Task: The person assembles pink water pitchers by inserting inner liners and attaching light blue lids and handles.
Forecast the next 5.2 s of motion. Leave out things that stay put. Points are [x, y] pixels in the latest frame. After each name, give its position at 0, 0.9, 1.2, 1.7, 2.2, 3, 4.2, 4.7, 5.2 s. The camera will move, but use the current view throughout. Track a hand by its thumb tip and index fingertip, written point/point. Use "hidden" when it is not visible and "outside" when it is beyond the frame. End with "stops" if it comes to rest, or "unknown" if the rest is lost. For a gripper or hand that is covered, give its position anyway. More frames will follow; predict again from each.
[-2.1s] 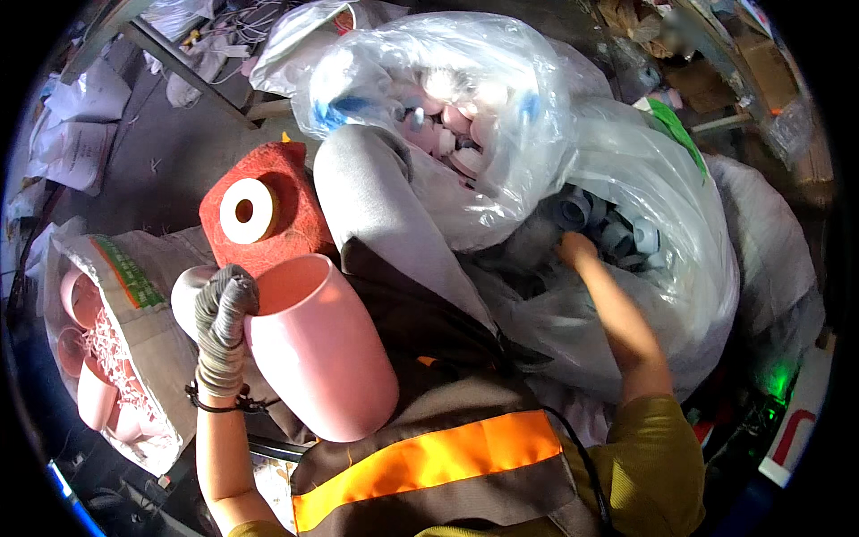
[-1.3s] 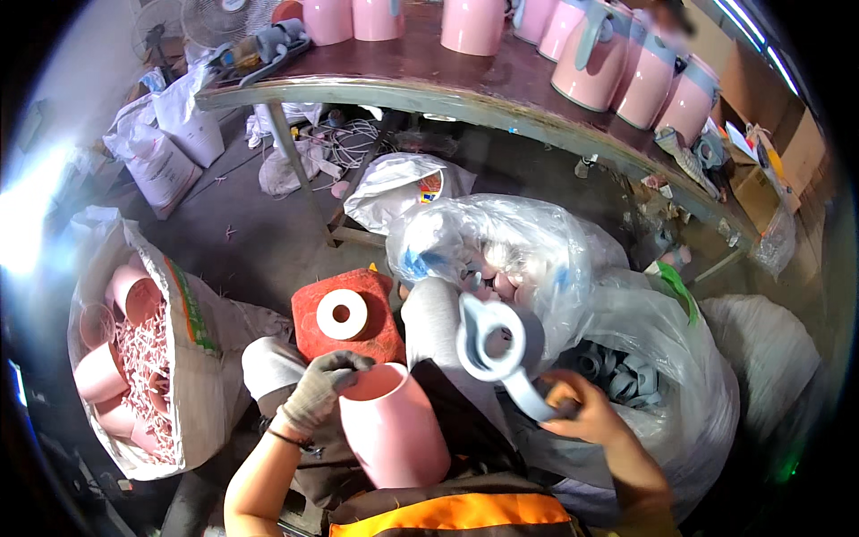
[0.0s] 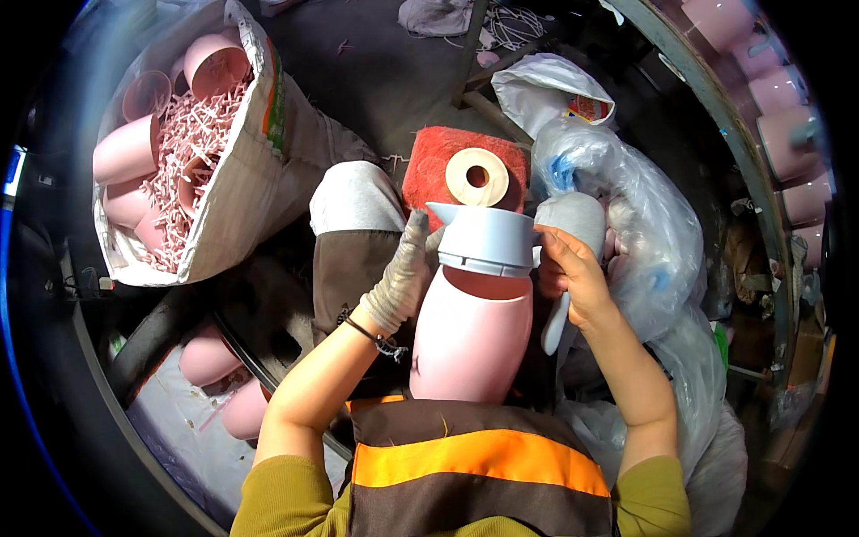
pink pitcher body: [470, 336] [469, 342] [470, 344] [468, 353] [466, 354] [479, 357] [494, 193] [491, 187] [483, 187]
light blue pitcher top with handle: [489, 240] [487, 257] [486, 259] [482, 261] [480, 264] [512, 278] [528, 148] [499, 146] [492, 135]
round wooden block with hole: [476, 177] [476, 177] [476, 177] [476, 177] [476, 177] [481, 177] [514, 109] [588, 86] [575, 38]
left hand: [418, 205]/[483, 222] [465, 266]/[490, 243] [483, 272]/[496, 246] [485, 280]/[488, 247] [488, 288]/[489, 252] [496, 192]/[484, 167] [536, 150]/[532, 58] [600, 129]/[612, 50] [583, 98]/[593, 25]
right hand: [547, 232]/[525, 233] [531, 251]/[520, 237] [528, 253]/[518, 241] [521, 257]/[513, 241] [518, 259]/[510, 244] [538, 334]/[511, 234] [549, 183]/[561, 127] [542, 174]/[561, 149] [542, 173]/[562, 149]

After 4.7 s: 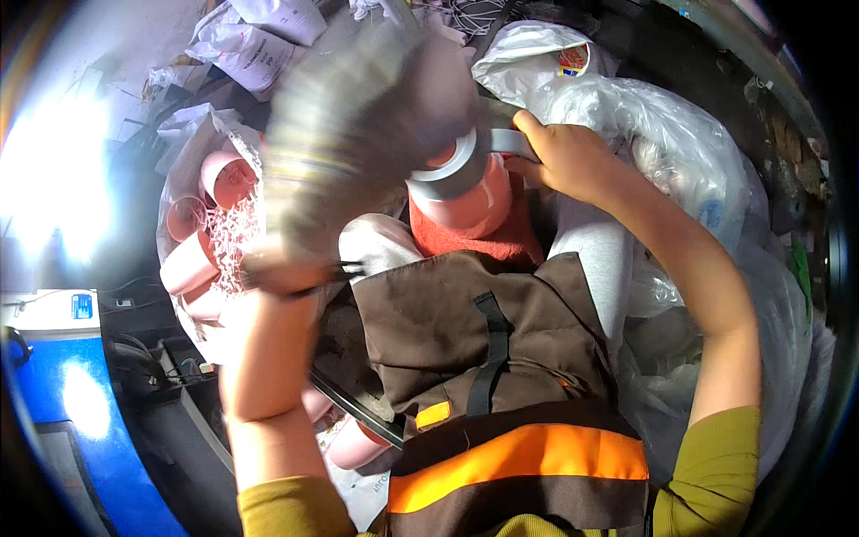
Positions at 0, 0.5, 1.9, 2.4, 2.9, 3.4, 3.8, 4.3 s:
round wooden block with hole: [436, 87] [393, 54] [455, 205] stops
pink pitcher body: hidden hidden [350, 441] [324, 345] [360, 390] [319, 347] [450, 364] [474, 325]
left hand: [468, 123]/[427, 37] [442, 100]/[400, 28] [337, 439]/[327, 432] [260, 362]/[244, 332] [371, 361]/[337, 366] [293, 335]/[289, 370] [436, 314]/[450, 294] [430, 273]/[443, 253]
right hand: [506, 167]/[516, 131] [506, 166]/[519, 130] [453, 89]/[445, 73] [382, 335]/[361, 291] [404, 328]/[383, 319] [266, 265]/[274, 213] [560, 242]/[550, 240] [659, 253]/[647, 264]

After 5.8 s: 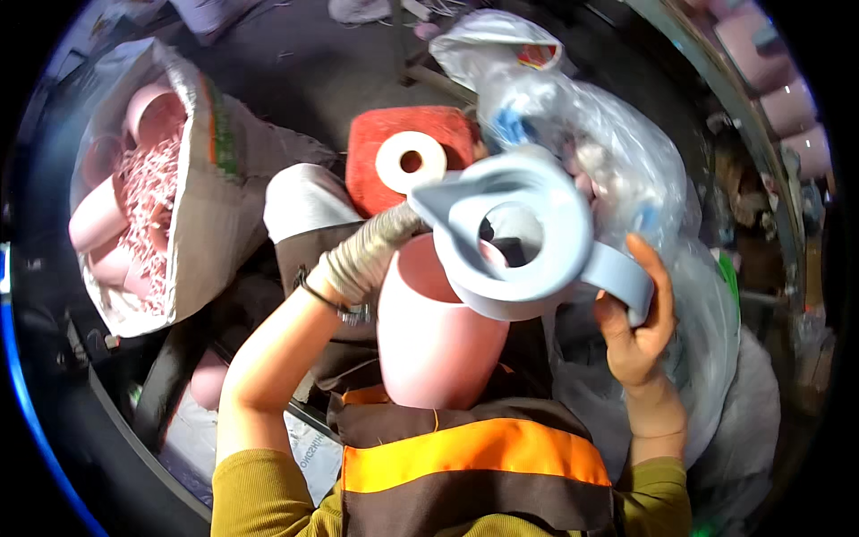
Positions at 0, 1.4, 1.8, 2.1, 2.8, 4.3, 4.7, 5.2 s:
round wooden block with hole: [411, 162] [411, 162] [411, 162] [411, 162] [411, 162] [392, 81] [387, 86] [413, 93]
pink pitcher body: [440, 329] [430, 324] [433, 332] [439, 339] [436, 352] [405, 191] [407, 184] [422, 194]
light blue pitcher top with handle: [513, 235] [444, 217] [436, 230] [441, 237] [449, 249] [446, 139] [446, 115] [463, 133]
left hand: [430, 202]/[474, 199] [383, 234]/[435, 217] [406, 246]/[441, 220] [427, 259]/[448, 226] [442, 287]/[458, 238] [425, 122]/[388, 23] [418, 122]/[395, 35] [444, 117]/[425, 21]
right hand: [592, 310]/[627, 240] [500, 201]/[488, 192] [495, 222]/[487, 205] [499, 229]/[487, 209] [492, 309]/[430, 199] [443, 166]/[419, 41] [480, 137]/[486, 107] [484, 129]/[488, 102]

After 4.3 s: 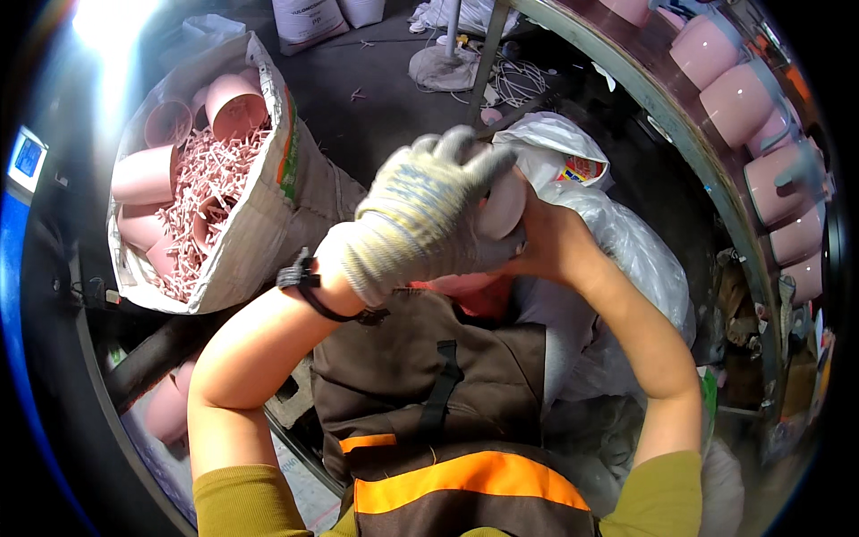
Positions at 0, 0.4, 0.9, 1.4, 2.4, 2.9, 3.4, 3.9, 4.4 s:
round wooden block with hole: [497, 201] [487, 199] [504, 210] [516, 204] [459, 248] stops
light blue pitcher top with handle: [507, 246] [506, 220] [515, 238] [521, 232] hidden hidden hidden hidden hidden
pink pitcher body: hidden hidden hidden hidden [179, 398] [196, 399] [181, 358] [460, 278] [691, 494]
small pink plastic sprue: hidden hidden hidden hidden hidden hidden hidden [342, 168] [507, 256]
left hand: [507, 237]/[504, 148] [500, 234]/[502, 156] [518, 234]/[530, 155] [541, 226]/[553, 142] [391, 288]/[387, 256] [231, 357]/[230, 359] [170, 360]/[165, 364] [297, 302]/[286, 255] [484, 252]/[466, 265]
right hand: [497, 266]/[509, 157] [529, 246]/[539, 221] [533, 239]/[541, 216] [528, 245]/[536, 217] unknown

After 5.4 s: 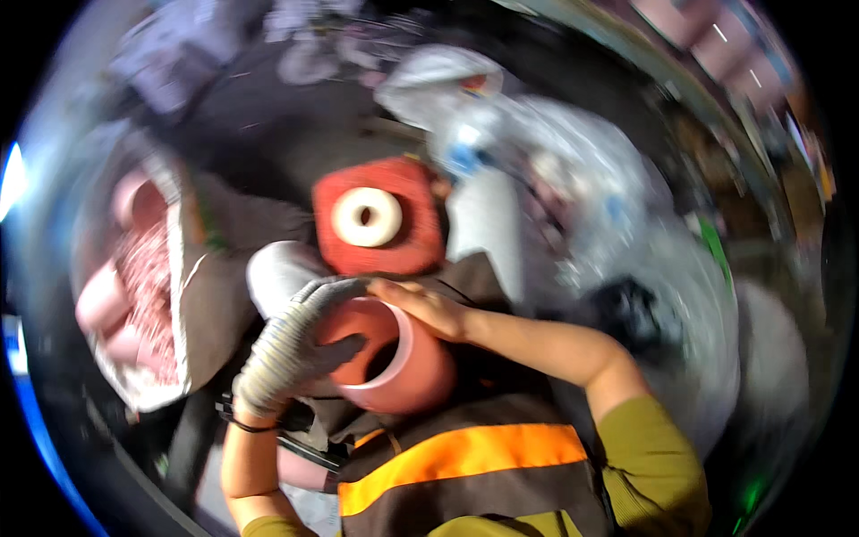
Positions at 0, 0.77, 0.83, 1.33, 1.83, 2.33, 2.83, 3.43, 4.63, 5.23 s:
pink pitcher body: [387, 354] [449, 351] [457, 343] [446, 351] [414, 355] [411, 352] [424, 352] [405, 346] [421, 374] [421, 354]
light blue pitcher top with handle: hidden hidden hidden [591, 296] [578, 260] [500, 333] [505, 245] [407, 255] [423, 283] [442, 267]
left hand: [361, 335]/[359, 292] [406, 289]/[408, 276] [416, 284]/[417, 271] [422, 284]/[425, 273] [381, 282]/[402, 276] [396, 288]/[399, 279] [400, 263]/[435, 259] [334, 245]/[403, 238] [420, 311]/[433, 285] [403, 229]/[380, 184]
right hand: [378, 287]/[359, 302] [586, 304]/[605, 295] [585, 303]/[601, 294] [585, 311]/[584, 315] [596, 310]/[603, 271] [534, 339]/[518, 305] [554, 249]/[538, 247] [447, 233]/[435, 225] [463, 328]/[405, 247] [483, 321]/[426, 224]

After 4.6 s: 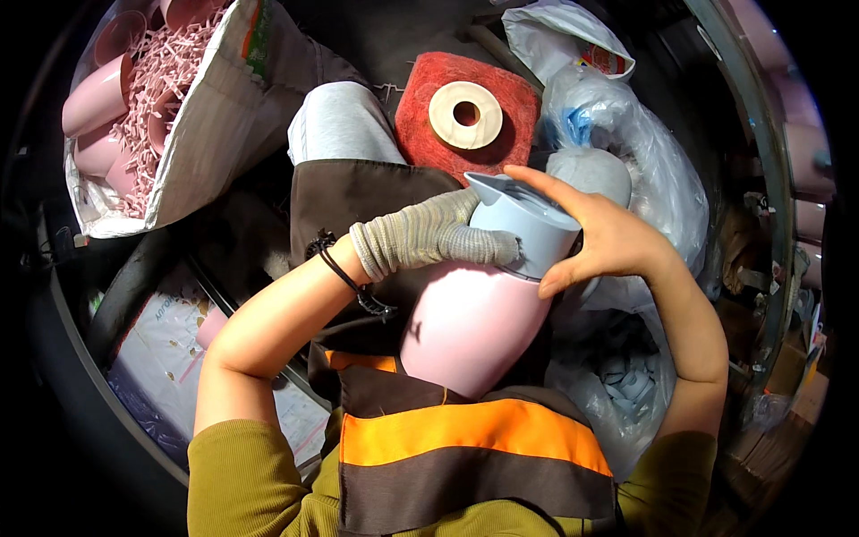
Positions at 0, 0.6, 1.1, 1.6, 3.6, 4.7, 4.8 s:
round wooden block with hole: [466, 114] [478, 120] [363, 15] hidden [499, 128] stops
pink pitcher body: [474, 326] [490, 306] [480, 108] [499, 117] hidden hidden hidden
light blue pitcher top with handle: [523, 226] [565, 224] [546, 64] [538, 59] hidden hidden hidden
left hand: [513, 256]/[520, 231] [490, 150]/[491, 93] [399, 40]/outside unknown
right hand: [544, 297]/[515, 175] [574, 301]/[564, 168] [542, 131]/[573, 3] [587, 133]/[642, 24] [735, 80]/[742, 67] [635, 191]/[636, 173] [631, 190]/[632, 172]

